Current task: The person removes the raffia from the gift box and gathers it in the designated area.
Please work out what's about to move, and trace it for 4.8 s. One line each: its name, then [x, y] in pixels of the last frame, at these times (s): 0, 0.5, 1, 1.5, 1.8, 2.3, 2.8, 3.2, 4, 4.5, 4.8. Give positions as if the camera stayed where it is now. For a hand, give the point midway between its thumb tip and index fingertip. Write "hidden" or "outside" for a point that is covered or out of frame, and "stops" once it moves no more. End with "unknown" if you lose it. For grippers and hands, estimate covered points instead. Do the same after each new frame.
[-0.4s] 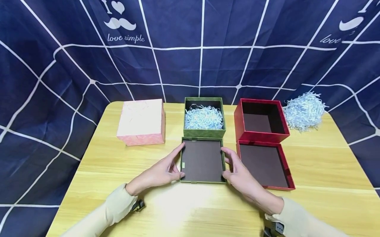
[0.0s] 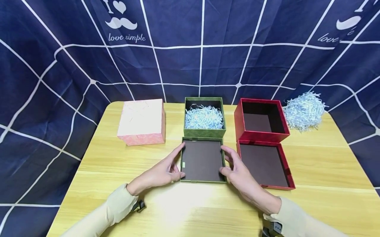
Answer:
light blue raffia bunch: [204, 118] [204, 118] [204, 118] [204, 118] [204, 118] [195, 117] [192, 117] [192, 117] [192, 116] [194, 115] [197, 115]
left hand: [190, 159] [185, 148] [188, 133] [190, 117] [192, 115] [192, 115] [197, 113] [197, 113] [200, 112] stops
right hand: [226, 158] [232, 143] [229, 122] [214, 108] [207, 110] [201, 114] [195, 116] [194, 120] [195, 119] [197, 115] [199, 113]

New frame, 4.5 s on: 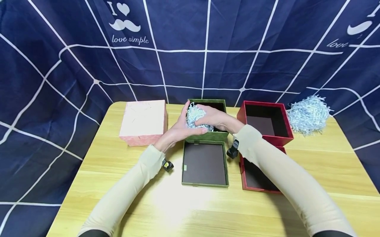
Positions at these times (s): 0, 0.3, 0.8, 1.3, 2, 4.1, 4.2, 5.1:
light blue raffia bunch: [197, 117] [199, 117] [205, 112] [215, 102] [250, 89] [316, 130] [315, 130] [317, 138]
right hand: [199, 116] [201, 114] [213, 100] [223, 89] [256, 75] [324, 122] [320, 120] [328, 126]

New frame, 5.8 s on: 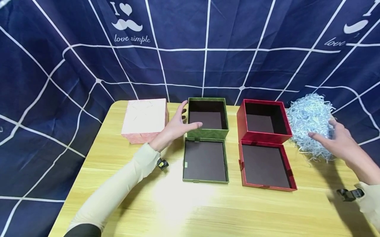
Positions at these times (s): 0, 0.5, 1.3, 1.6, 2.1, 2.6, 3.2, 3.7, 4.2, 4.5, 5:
left hand: [199, 111] [196, 109] [174, 104] [158, 103] [141, 103] [129, 106] [131, 110] [133, 112] [133, 111] [132, 110] [132, 108]
right hand: [332, 125] [328, 120] [282, 111] [262, 107] [228, 102] [196, 102] [173, 107] [168, 112] stops

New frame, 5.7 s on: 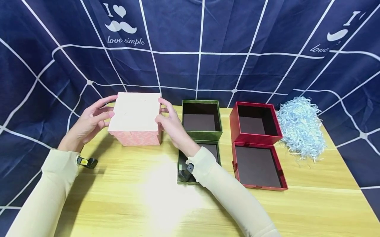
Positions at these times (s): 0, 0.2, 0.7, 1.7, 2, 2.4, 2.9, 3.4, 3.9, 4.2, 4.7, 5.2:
pink gift box lid: [135, 113] [136, 113] [133, 114] [126, 120] [122, 125] [123, 141] [128, 155] [132, 164] stops
left hand: [119, 105] [118, 109] [113, 117] [105, 125] [100, 136] [104, 139] [109, 147] [114, 161] [119, 167] [119, 168] [120, 170] [120, 166]
right hand: [162, 109] [163, 109] [161, 113] [159, 123] [158, 127] [164, 138] [163, 145] [160, 163] [159, 167] [158, 169] [159, 171] [159, 167]

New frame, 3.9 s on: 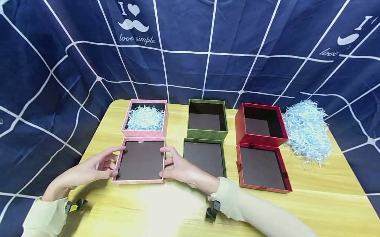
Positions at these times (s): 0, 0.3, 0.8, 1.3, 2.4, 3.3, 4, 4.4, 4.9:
light blue raffia bunch: [145, 118] [145, 118] [145, 118] [145, 118] [145, 118] [145, 118] [139, 116] [136, 116] [133, 114]
left hand: [126, 162] [126, 163] [126, 165] [126, 161] [121, 129] [133, 111] [139, 112] stops
right hand: [164, 164] [163, 165] [164, 168] [164, 164] [165, 127] [153, 107] [148, 112] [145, 114] [135, 120]

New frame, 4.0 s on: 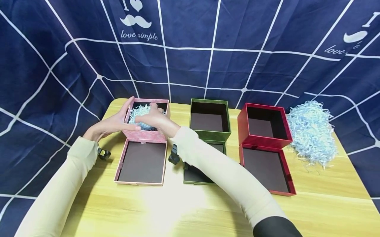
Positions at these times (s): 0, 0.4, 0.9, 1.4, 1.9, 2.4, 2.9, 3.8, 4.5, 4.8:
light blue raffia bunch: [140, 116] [137, 115] [134, 114] [135, 115] [136, 114] [137, 112] [139, 110] [149, 100] [161, 89] [176, 84]
right hand: [149, 112] [146, 114] [136, 120] [138, 120] [139, 112] [141, 108] [145, 104] [156, 92] [170, 78] [187, 74]

